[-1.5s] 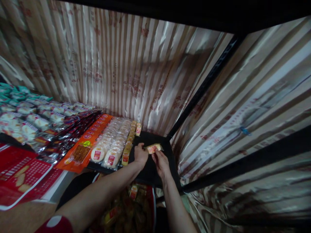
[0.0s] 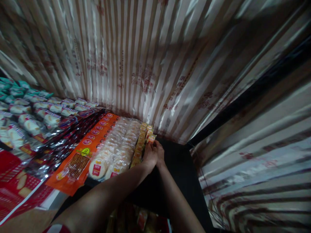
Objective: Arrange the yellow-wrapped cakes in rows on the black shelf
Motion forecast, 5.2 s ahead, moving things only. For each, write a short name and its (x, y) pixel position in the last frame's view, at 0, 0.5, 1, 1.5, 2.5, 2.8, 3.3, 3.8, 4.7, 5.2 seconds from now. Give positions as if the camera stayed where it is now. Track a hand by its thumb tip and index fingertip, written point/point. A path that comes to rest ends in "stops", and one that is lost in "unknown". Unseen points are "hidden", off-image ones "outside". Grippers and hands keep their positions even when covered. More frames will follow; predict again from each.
yellow-wrapped cake with red label: hidden hidden hidden hidden (149, 208) (156, 190) (153, 153) (148, 142) stops
left hand: (154, 149)/(155, 143) (160, 147)/(157, 140) unknown

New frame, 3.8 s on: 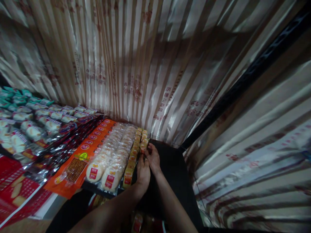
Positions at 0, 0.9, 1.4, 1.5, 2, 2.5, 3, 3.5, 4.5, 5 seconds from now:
yellow-wrapped cake with red label: hidden hidden hidden hidden hidden (115, 207) (132, 220) (149, 190) (143, 152) (142, 150)
right hand: (146, 150)/(148, 144) (144, 149)/(145, 143) (149, 179)/(149, 172) (147, 196)/(146, 187) (123, 228)/(119, 221) (120, 218)/(117, 214) outside/(131, 228) (152, 202)/(152, 192) (144, 158)/(145, 151) (143, 158)/(146, 150)

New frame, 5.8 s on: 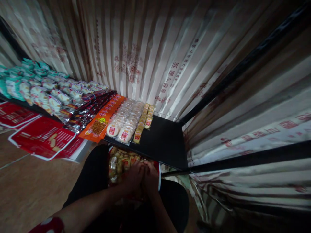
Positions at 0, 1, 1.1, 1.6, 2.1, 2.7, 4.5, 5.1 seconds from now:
yellow-wrapped cake with red label: hidden (142, 165) (143, 167) (152, 150) (152, 130) (149, 125) (149, 120) (149, 120)
left hand: (142, 166)/(146, 168) (138, 167)/(141, 164) (139, 168)/(141, 166) (146, 158)/(151, 148) (152, 139)/(151, 133) (150, 134)/(149, 129) (151, 131)/(151, 129) (152, 130)/(152, 128)
right hand: (147, 165)/(144, 162) (144, 167)/(144, 165) (144, 168)/(144, 166) (154, 152)/(157, 146) (153, 132)/(155, 127) (151, 129)/(153, 124) (159, 113)/(154, 110) (159, 111)/(155, 111)

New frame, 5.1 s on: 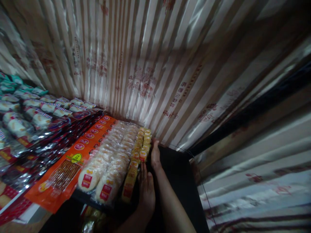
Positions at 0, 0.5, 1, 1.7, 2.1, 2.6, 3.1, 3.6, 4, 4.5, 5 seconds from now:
left hand: (148, 174)/(147, 166) (148, 175)/(147, 166) (154, 140)/(152, 132) (156, 139)/(153, 132) (149, 171)/(152, 157) (122, 230)/(130, 200) (126, 207)/(132, 185) (131, 199)/(132, 179) (130, 198)/(133, 179) (134, 193)/(133, 176) (135, 192)/(134, 174)

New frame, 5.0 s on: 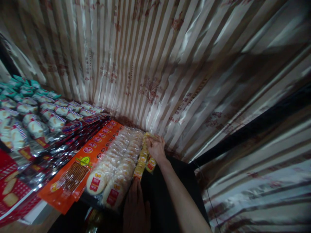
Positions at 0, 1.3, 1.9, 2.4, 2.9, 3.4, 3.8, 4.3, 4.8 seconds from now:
yellow-wrapped cake with red label: (151, 166) (154, 167) (151, 162) (150, 162) (150, 163) (151, 159) (151, 159) (150, 158) (148, 158)
left hand: (140, 200)/(139, 181) (142, 199)/(139, 180) (140, 201)/(140, 181) (139, 202)/(140, 181) (156, 198)/(154, 180) (154, 182)/(152, 169) (154, 182)/(151, 169) stops
right hand: (148, 140)/(146, 140) (157, 168)/(163, 164) (154, 164)/(155, 158) (153, 163)/(155, 159) (154, 164)/(154, 163) (154, 165)/(153, 163) (164, 156)/(163, 151) (158, 152)/(156, 147) (156, 154)/(154, 146)

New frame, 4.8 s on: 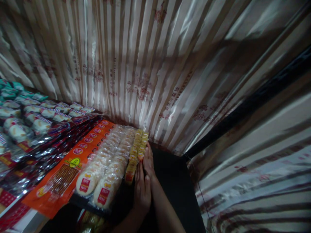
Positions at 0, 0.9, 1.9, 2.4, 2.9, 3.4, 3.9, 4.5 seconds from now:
yellow-wrapped cake with red label: hidden hidden hidden hidden hidden hidden outside (143, 218)
left hand: (146, 178)/(141, 164) (146, 177)/(142, 164) (145, 176)/(141, 164) (147, 177)/(143, 165) outside outside outside outside/(134, 212)
right hand: (148, 149)/(146, 143) (149, 149)/(147, 145) (158, 153)/(150, 148) (164, 178)/(156, 169) outside outside unknown

